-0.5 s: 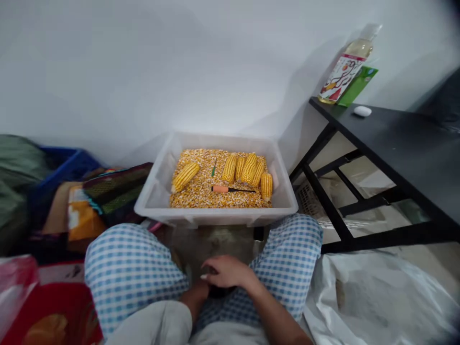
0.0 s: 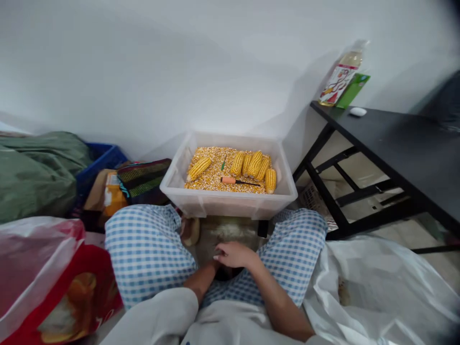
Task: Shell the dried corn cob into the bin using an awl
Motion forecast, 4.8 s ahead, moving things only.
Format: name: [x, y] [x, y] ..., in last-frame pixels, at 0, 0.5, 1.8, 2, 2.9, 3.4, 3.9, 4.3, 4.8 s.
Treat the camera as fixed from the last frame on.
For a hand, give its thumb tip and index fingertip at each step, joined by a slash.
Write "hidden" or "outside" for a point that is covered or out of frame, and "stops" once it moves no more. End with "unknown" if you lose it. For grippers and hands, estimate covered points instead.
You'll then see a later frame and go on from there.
right hand: [216, 260]/[215, 253] [242, 232]/[236, 229] [234, 161]/[237, 155] [234, 161]/[236, 157] [230, 161]/[235, 158] [228, 163]/[233, 160] stops

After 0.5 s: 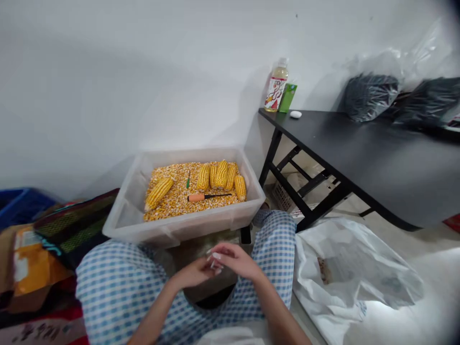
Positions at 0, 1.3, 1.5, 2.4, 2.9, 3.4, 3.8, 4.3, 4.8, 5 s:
right hand: [215, 256]/[209, 254] [190, 182]/[195, 175] [191, 182]/[194, 176] [187, 183]/[193, 177] [186, 185]/[191, 181] stops

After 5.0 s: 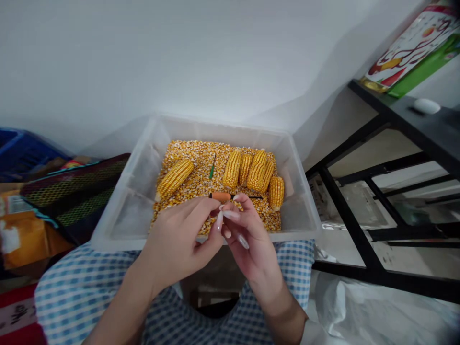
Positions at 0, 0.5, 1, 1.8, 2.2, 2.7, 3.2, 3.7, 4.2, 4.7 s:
left hand: [216, 224]/[221, 216] [213, 226]/[216, 225] [210, 229]/[215, 229] [210, 227]/[216, 228] [208, 229]/[215, 232] [211, 220]/[208, 222] [218, 221]/[224, 220] [218, 220]/[222, 216] [231, 219]/[238, 201] [233, 225]/[249, 214]
right hand: [229, 217]/[237, 200] [226, 219]/[232, 203] [221, 224]/[227, 205] [221, 223]/[227, 204] [220, 225]/[225, 205] [221, 218]/[227, 205] [235, 213]/[240, 199] [261, 197]/[254, 203] [255, 207]/[240, 208] [249, 214]/[216, 216]

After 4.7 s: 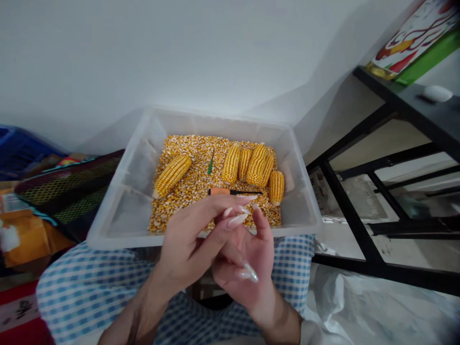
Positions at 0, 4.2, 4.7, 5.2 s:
right hand: [248, 210]/[214, 213] [216, 252]/[216, 251] outside/[240, 334] [212, 189]/[220, 188]

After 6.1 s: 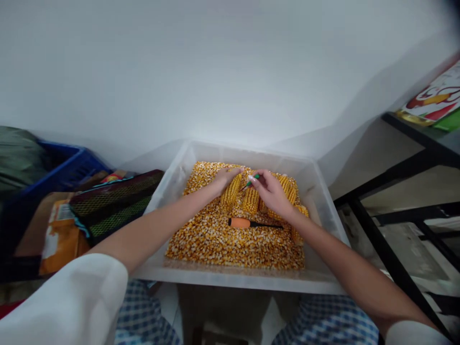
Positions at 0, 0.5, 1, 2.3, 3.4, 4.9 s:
long dried yellow corn cob: [232, 190] [231, 185] [230, 180] [266, 173] [273, 165] [272, 166]
green-handled awl: [251, 181] [253, 194] [262, 186] [288, 158] [300, 159] [294, 165]
right hand: [253, 180]/[252, 179] [247, 198]/[249, 198] [264, 184]/[261, 188] [266, 171]/[281, 171] [286, 159]/[282, 162] [284, 160]/[279, 161]

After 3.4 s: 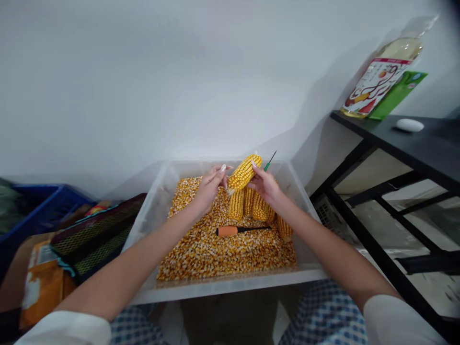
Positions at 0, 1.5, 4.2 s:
long dried yellow corn cob: [244, 172] [244, 173] [235, 196]
green-handled awl: [269, 163] [267, 169] [247, 179]
left hand: [226, 170]/[227, 183] [241, 191]/[233, 204] unknown
right hand: [253, 166]/[253, 169] [255, 166]/[251, 168] [237, 184]/[229, 193]

